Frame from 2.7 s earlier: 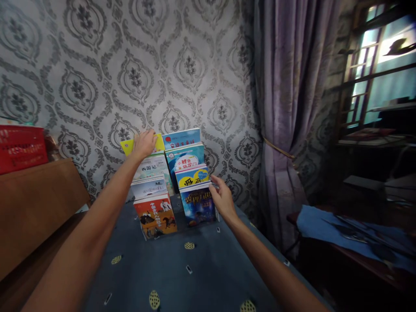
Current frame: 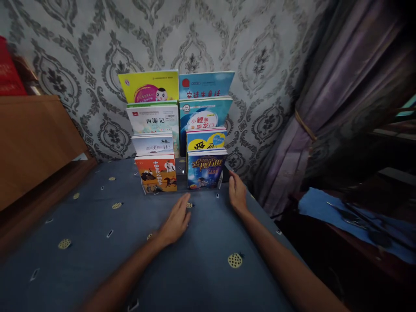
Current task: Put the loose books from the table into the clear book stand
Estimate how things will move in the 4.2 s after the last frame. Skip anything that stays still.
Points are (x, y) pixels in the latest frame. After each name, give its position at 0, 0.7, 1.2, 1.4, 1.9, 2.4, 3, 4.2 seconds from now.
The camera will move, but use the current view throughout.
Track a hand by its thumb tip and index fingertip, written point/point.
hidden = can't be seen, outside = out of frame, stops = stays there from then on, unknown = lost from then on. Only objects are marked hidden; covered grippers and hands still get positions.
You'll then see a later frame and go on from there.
left hand: (188, 211)/(191, 194) (194, 189)/(189, 172) (195, 186)/(187, 170) (196, 187)/(189, 170) (195, 187)/(189, 170) (150, 155)/(144, 141) (140, 155)/(143, 150) (126, 148)/(121, 138)
right hand: (231, 178)/(227, 171) (217, 180)/(220, 169) (221, 170)/(223, 160) (222, 168)/(222, 159) (222, 170)/(223, 160) (202, 178)/(201, 160) (169, 163)/(173, 150) (218, 174)/(226, 166)

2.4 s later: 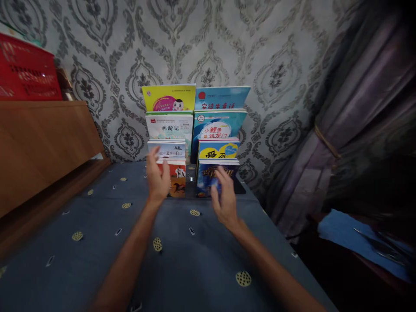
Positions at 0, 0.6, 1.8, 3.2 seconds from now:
black smartphone: (239, 185) (239, 185) (237, 183) (249, 205)
left hand: (164, 160)/(160, 146) (153, 159)/(156, 154) (144, 151)/(139, 142) (215, 197)/(215, 191)
right hand: (212, 187)/(213, 169) (180, 169)/(185, 156) (227, 184)/(237, 177) (248, 217)/(250, 206)

